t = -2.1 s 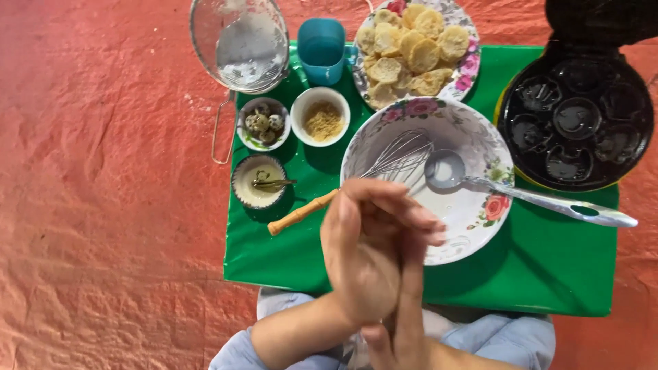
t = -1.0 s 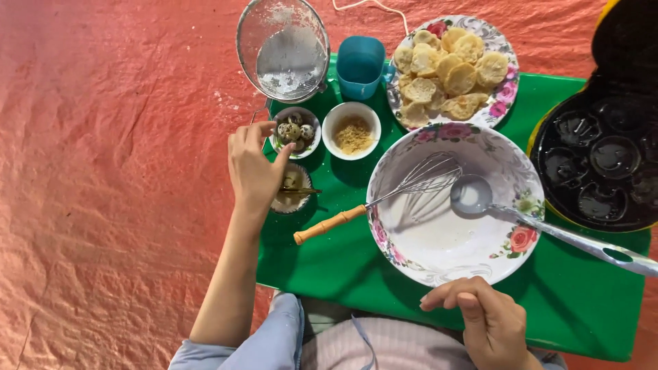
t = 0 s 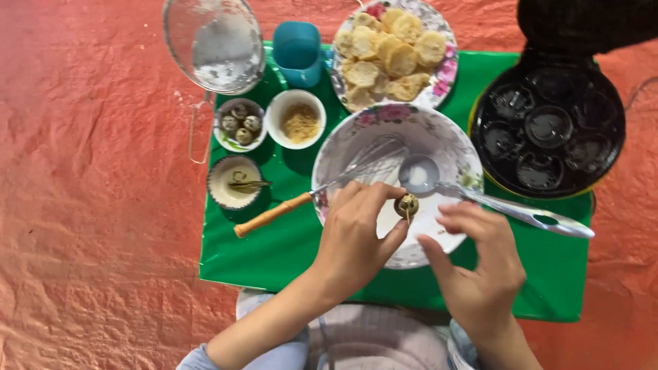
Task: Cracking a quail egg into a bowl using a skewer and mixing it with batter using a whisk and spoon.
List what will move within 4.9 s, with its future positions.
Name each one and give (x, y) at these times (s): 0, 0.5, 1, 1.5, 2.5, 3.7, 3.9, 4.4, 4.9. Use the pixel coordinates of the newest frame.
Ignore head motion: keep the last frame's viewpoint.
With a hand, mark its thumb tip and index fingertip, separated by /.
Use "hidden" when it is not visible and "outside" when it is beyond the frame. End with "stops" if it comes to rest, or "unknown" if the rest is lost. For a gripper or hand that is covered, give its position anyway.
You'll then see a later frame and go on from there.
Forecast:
speckled quail egg: (406, 205) (409, 207) (400, 196) (406, 199) (379, 180) (389, 192) (388, 190) (401, 187) (411, 190)
thin wooden skewer: (408, 215) (434, 212) (417, 200) (417, 200) (444, 195) (414, 198) (420, 197) (419, 198) (428, 201)
left hand: (405, 216)/(401, 197) (410, 214)/(406, 201) (400, 197)/(400, 184) (399, 193)/(406, 187) (372, 183)/(380, 172) (377, 188)/(393, 181) (372, 186)/(391, 181) (389, 184)/(410, 190) (391, 186)/(423, 192)
right hand: (428, 233)/(441, 224) (443, 215)/(448, 214) (425, 203)/(430, 204) (419, 201)/(426, 202) (450, 192)/(457, 196) (429, 204)/(443, 207) (433, 202)/(446, 206) (420, 200)/(431, 206) (429, 201)/(438, 208)

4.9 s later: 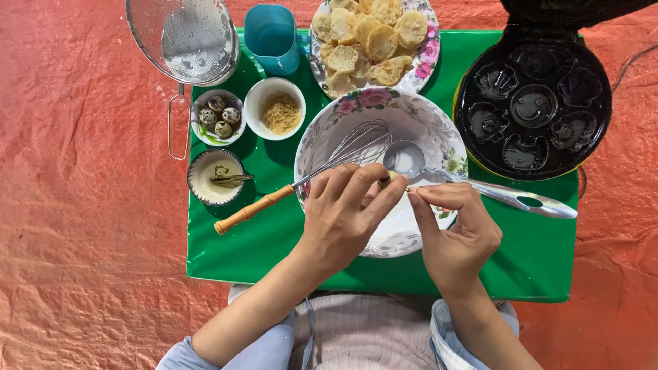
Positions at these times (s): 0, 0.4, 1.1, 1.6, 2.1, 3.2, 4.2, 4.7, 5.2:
speckled quail egg: (389, 179) (386, 175) (389, 181) (394, 188) (381, 196) (372, 192) (389, 192) stops
thin wooden skewer: (408, 189) (405, 191) (406, 194) (411, 201) (403, 199) (401, 202) (410, 201) (407, 200) (404, 198)
left hand: (368, 175)/(401, 180) (374, 176)/(398, 178) (380, 181)/(404, 183) (382, 189)/(408, 191) (380, 200)/(382, 185) (374, 201)/(372, 181) (394, 204)/(387, 181) stops
right hand: (409, 189)/(418, 197) (411, 191)/(424, 197) (409, 194)/(419, 201) (414, 201)/(425, 208) (409, 200)/(421, 209) (397, 214)/(405, 226) (410, 214)/(418, 238) (411, 210)/(418, 237) (408, 208)/(410, 236)

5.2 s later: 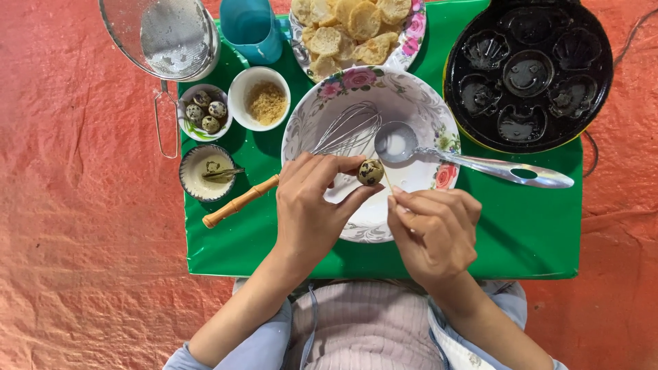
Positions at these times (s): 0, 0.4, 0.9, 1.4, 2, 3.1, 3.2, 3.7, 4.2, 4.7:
speckled quail egg: (370, 172) (372, 170) (369, 170) (372, 173) (371, 170) (364, 186) (366, 186) (364, 187) stops
thin wooden skewer: (387, 178) (387, 175) (389, 174) (394, 178) (389, 176) (380, 196) (380, 193) (373, 207) (373, 188) (375, 197)
left hand: (378, 182)/(365, 160) (373, 183)/(367, 159) (369, 182)/(368, 158) (375, 181)/(364, 159) (372, 182)/(366, 161) (368, 197)/(354, 174) (369, 198)/(354, 175) (369, 202)/(350, 179) stops
right hand: (391, 187)/(394, 217) (393, 185)/(399, 214) (394, 186)/(400, 212) (392, 188)/(398, 214) (394, 183)/(400, 208) (385, 208)/(392, 234) (384, 206)/(392, 233) (368, 218)/(379, 246) (382, 202)/(395, 225) (373, 208)/(390, 236)

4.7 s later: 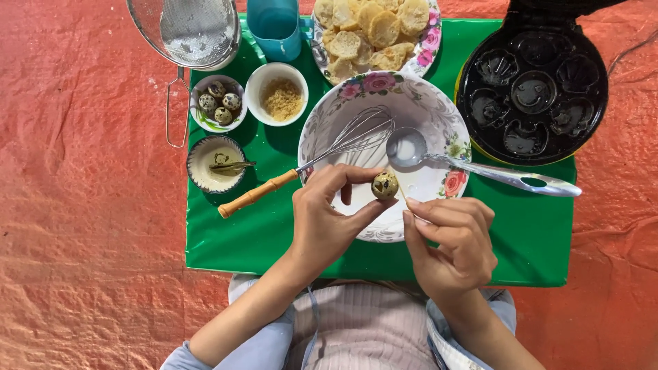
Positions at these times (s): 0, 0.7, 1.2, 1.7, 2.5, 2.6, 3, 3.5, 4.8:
speckled quail egg: (385, 185) (362, 173) (192, 101) (212, 104) (208, 105) (205, 105) (211, 104) stops
thin wooden skewer: (402, 192) (395, 203) (405, 173) (297, 155) hidden hidden hidden hidden hidden
metal ladle spoon: (475, 169) (475, 169) (475, 169) (475, 169) (475, 169) (475, 169) (475, 169) (475, 169) (465, 202)
left hand: (391, 195)/(376, 171) (367, 186)/(356, 165) (204, 112)/(184, 99) (221, 116)/(200, 100) (220, 112)/(202, 100) (219, 110)/(200, 101) (203, 109)/(159, 85) (189, 232)/(175, 170) (261, 180)/(288, 181)
right hand: (399, 203)/(415, 230) (404, 224)/(415, 240) (418, 186)/(429, 204) (316, 159)/(326, 164) (206, 84)/(206, 88) (204, 84)/(207, 86) (242, 53)/(240, 25) (607, 217)/(583, 227) (495, 224)/(501, 218)

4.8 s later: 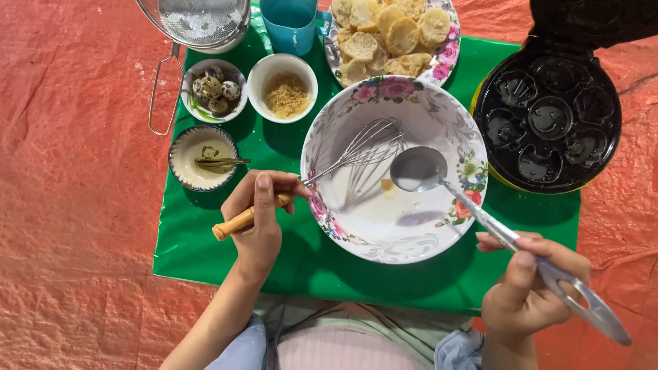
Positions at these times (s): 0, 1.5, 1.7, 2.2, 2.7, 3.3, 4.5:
metal ladle spoon: (489, 223) (473, 230) (472, 230) (472, 233) (484, 212) (496, 209) (485, 215)
right hand: (529, 250)/(533, 245) (509, 276)/(516, 272) (508, 277)/(516, 275) (508, 282)/(514, 281) (505, 252)/(516, 250) (526, 215)/(522, 215) (544, 271)/(548, 265)

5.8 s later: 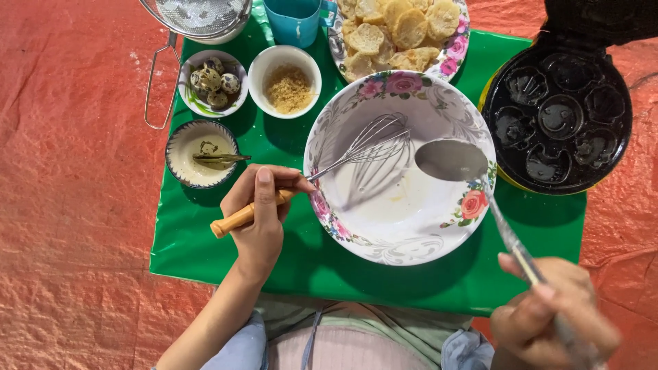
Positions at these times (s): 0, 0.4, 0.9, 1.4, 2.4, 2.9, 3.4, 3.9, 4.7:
wire whisk with wooden handle: (317, 176) (299, 172) (296, 188) (297, 190) (297, 195) (302, 199) (297, 198) (297, 197) (304, 203)
metal ladle spoon: (508, 234) (511, 230) (484, 230) (470, 226) (482, 203) (452, 199) (445, 208) (461, 221) (440, 209)
left hand: (265, 170)/(295, 176) (221, 181)/(270, 184) (203, 202)/(257, 204) (207, 202)/(259, 206) (209, 211)/(260, 212) (214, 213)/(264, 213) (208, 215)/(259, 214) (208, 216)/(259, 213) (219, 223)/(267, 219)
right hand: (544, 297)/(553, 298) (554, 251)/(544, 243) (520, 247)/(514, 242) (518, 249)/(511, 239) (527, 223)/(519, 225) (504, 221)/(500, 224) (507, 225)/(501, 228) (534, 229)/(520, 232) (493, 229)/(484, 231)

